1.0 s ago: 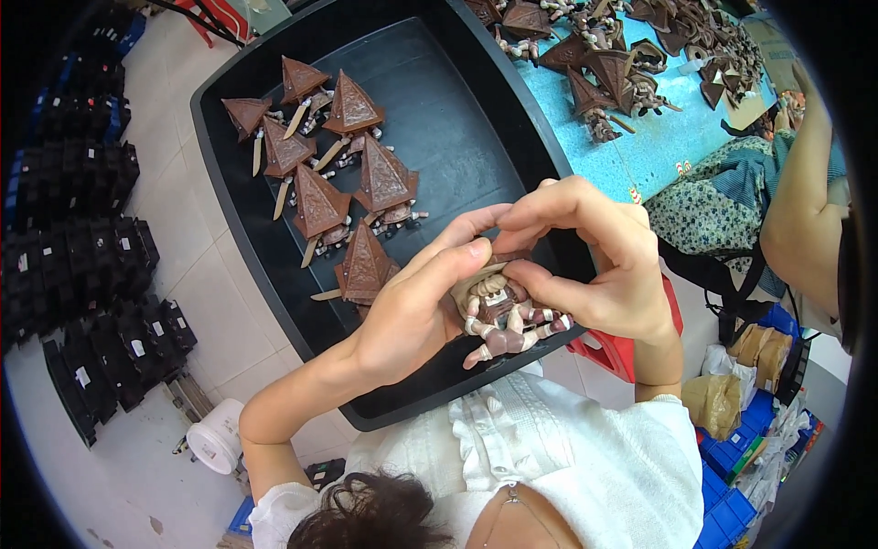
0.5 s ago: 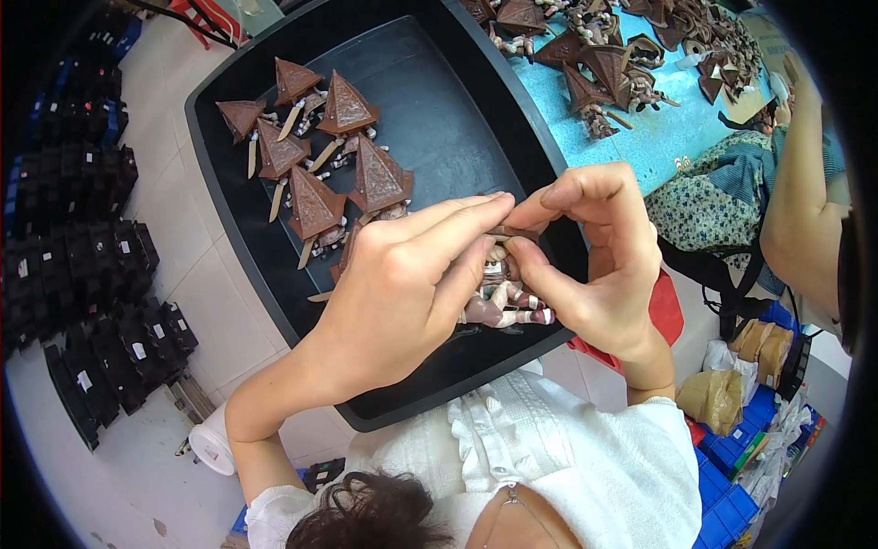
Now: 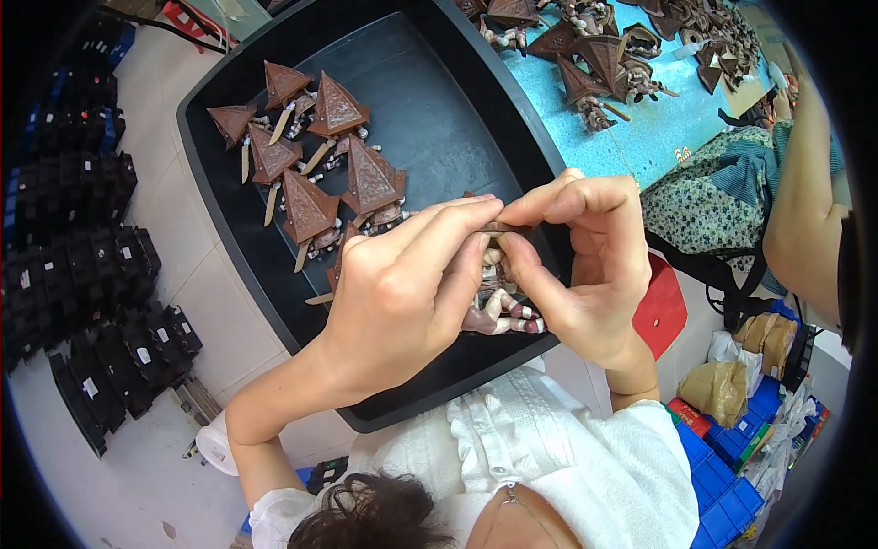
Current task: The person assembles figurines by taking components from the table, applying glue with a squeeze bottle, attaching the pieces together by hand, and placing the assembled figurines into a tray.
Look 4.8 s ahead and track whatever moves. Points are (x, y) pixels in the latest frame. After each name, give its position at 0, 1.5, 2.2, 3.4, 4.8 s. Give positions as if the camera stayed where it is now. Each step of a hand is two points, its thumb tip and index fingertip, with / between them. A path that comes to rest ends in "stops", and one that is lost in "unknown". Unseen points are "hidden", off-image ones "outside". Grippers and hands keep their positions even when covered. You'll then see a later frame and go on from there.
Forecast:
brown pyramid-head figurine: (494, 272) (474, 284) (448, 273) (458, 255) (469, 290)
left hand: (476, 241)/(487, 208) (457, 260)/(465, 222) (434, 249)/(440, 216) (436, 240)/(448, 210) (455, 267)/(452, 254)
right hand: (512, 238)/(553, 204) (490, 248)/(526, 223) (460, 239)/(497, 217) (485, 226)/(507, 189) (482, 262)/(480, 244)

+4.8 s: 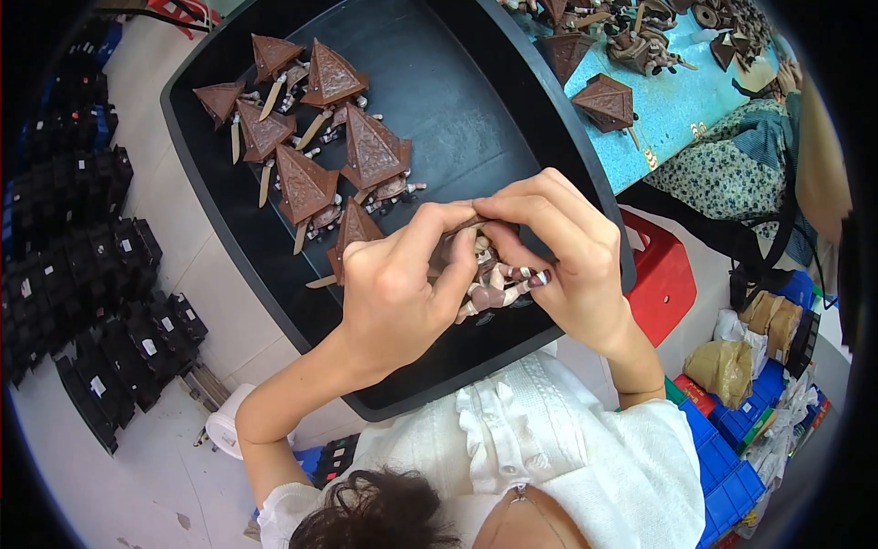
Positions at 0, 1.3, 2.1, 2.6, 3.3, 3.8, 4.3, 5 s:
brown pyramid-head figurine: (486, 258) (476, 238) (481, 243) (482, 243) (480, 244) (483, 236) (476, 229) (449, 244)
left hand: (470, 232)/(466, 217) (464, 215)/(468, 195) (473, 219)/(472, 196) (475, 218)/(469, 200) (468, 223)/(465, 206) (465, 219)/(467, 195) (445, 211)/(466, 173) (413, 149)/(428, 110)
right hand: (499, 226)/(498, 206) (492, 209)/(495, 187) (499, 213)/(501, 190) (497, 213)/(501, 194) (498, 214)/(496, 190) (499, 208)/(504, 176) (514, 197)/(506, 165) (484, 256)/(497, 255)

